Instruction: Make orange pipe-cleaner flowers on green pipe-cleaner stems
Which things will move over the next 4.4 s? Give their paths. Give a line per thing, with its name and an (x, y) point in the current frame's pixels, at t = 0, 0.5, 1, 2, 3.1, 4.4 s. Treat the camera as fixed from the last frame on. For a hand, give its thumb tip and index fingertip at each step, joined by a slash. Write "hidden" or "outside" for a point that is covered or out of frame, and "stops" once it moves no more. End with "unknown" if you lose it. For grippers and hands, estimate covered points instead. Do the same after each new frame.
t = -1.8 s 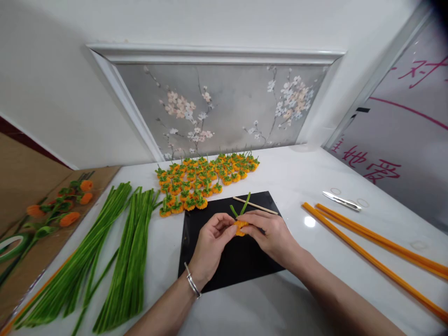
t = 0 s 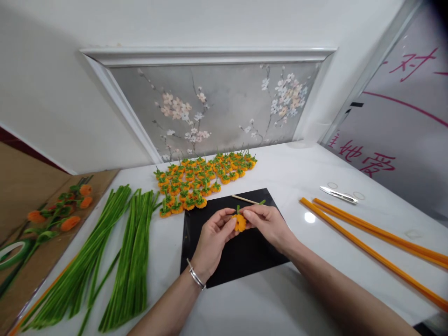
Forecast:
left hand: (237, 218)/(236, 212) (240, 225)/(241, 220) (241, 228)/(245, 224) (241, 231)/(238, 216) (245, 236)/(241, 215) (241, 233)/(239, 221)
right hand: (245, 212)/(239, 214) (244, 218)/(241, 220) (247, 221)/(242, 227) (248, 223)/(247, 220) (249, 223)/(242, 226) (245, 229)/(238, 223)

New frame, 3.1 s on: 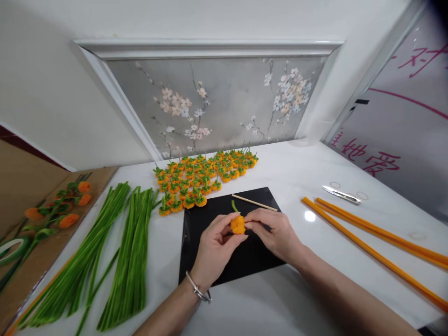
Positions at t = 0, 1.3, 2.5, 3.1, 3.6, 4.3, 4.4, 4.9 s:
left hand: (245, 236)/(242, 215) (241, 233)/(239, 220) (233, 231)/(237, 219) (237, 232)/(235, 210) (234, 225)/(238, 222) (238, 232)/(242, 224) (236, 231)/(237, 219) (238, 233)/(239, 224)
right hand: (250, 222)/(242, 226) (245, 229)/(238, 222) (246, 225)/(236, 223) (249, 221)/(242, 216) (247, 224)/(241, 226) (247, 227)/(247, 223) (247, 227)/(247, 225) (250, 226)/(242, 230)

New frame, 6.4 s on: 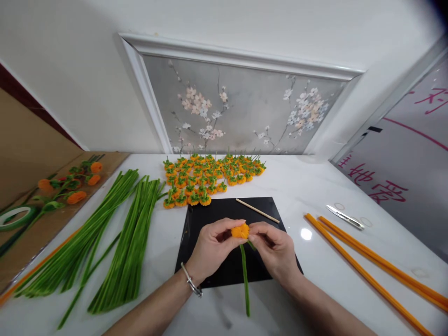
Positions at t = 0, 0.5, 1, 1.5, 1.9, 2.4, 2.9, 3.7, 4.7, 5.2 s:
left hand: (245, 238)/(247, 225) (242, 237)/(245, 224) (237, 230)/(242, 218) (239, 230)/(248, 216) (238, 224)/(243, 215) (239, 227)/(243, 222) (240, 224)/(241, 216) (243, 233)/(245, 215) (243, 230)/(241, 222) (242, 231)/(243, 211)
right hand: (250, 234)/(248, 237) (249, 229)/(244, 225) (247, 229)/(244, 218) (249, 229)/(241, 223) (248, 228)/(244, 222) (251, 226)/(242, 224) (247, 228)/(240, 225) (250, 228)/(243, 221) (255, 229)/(247, 228) (261, 227)/(252, 228)

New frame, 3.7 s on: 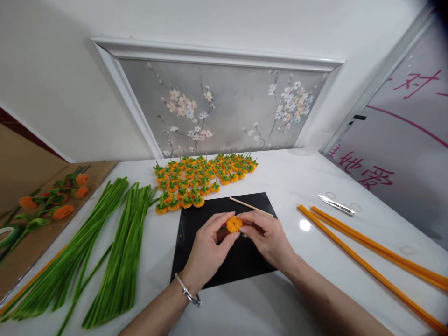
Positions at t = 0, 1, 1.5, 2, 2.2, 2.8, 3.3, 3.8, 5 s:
left hand: (236, 232)/(237, 214) (236, 229)/(233, 222) (235, 231)/(234, 211) (231, 228)/(232, 225) (231, 229)/(232, 223) (233, 232)/(234, 222) (236, 233)/(238, 221) (237, 236)/(235, 212) (237, 231)/(238, 224)
right hand: (243, 226)/(235, 220) (247, 227)/(239, 227) (253, 225)/(244, 226) (251, 232)/(239, 233) (248, 230)/(243, 222) (248, 225)/(239, 225) (247, 227)/(235, 226) (245, 227)/(238, 219) (243, 233)/(231, 237)

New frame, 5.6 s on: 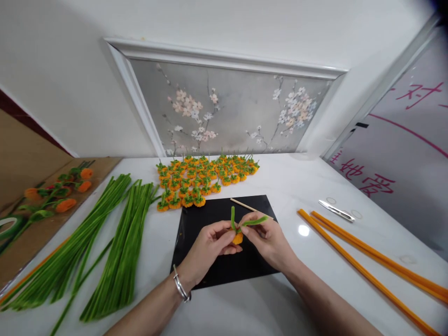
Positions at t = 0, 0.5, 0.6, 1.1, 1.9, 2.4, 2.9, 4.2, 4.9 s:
orange pipe-cleaner flower with green stem: (237, 235) (235, 228) (235, 228) (236, 229) (236, 232) (235, 236) (237, 238) (240, 239) (234, 221)
left hand: (240, 231)/(245, 229) (232, 231)/(240, 223) (232, 230)/(240, 222) (234, 230)/(243, 223) (237, 229)/(240, 229) (237, 230)/(239, 235) (237, 231)/(238, 237) (241, 234)/(237, 241) (234, 224)/(236, 216)
right hand: (244, 226)/(242, 229) (237, 233)/(236, 238) (236, 236)/(235, 236) (237, 229)/(240, 232) (239, 226)/(243, 234) (243, 232)/(243, 236) (249, 227)/(244, 233) (246, 230)/(245, 238) (241, 229)/(246, 228)

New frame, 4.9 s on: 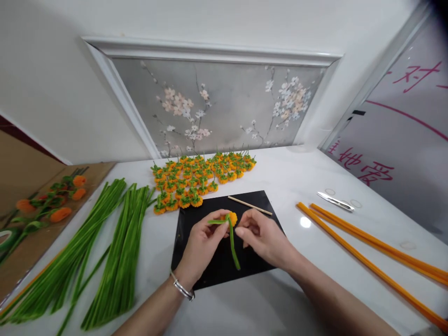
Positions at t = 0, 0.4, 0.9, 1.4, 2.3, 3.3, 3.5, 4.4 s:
orange pipe-cleaner flower with green stem: (231, 220) (231, 223) (233, 226) (234, 229) (232, 235) (235, 234) (233, 231) (232, 227)
left hand: (231, 223)/(232, 215) (230, 223)/(226, 220) (231, 227)/(235, 221) (232, 229)/(237, 223) (234, 228)/(239, 223) (236, 228)/(241, 225) (230, 221)/(237, 223) (228, 224)/(233, 219)
right hand: (238, 228)/(243, 227) (242, 230)/(238, 229) (237, 233)/(237, 228) (237, 233)/(238, 228) (245, 228)/(237, 230) (244, 226)/(238, 226) (246, 222)/(239, 226) (241, 231)/(241, 228)

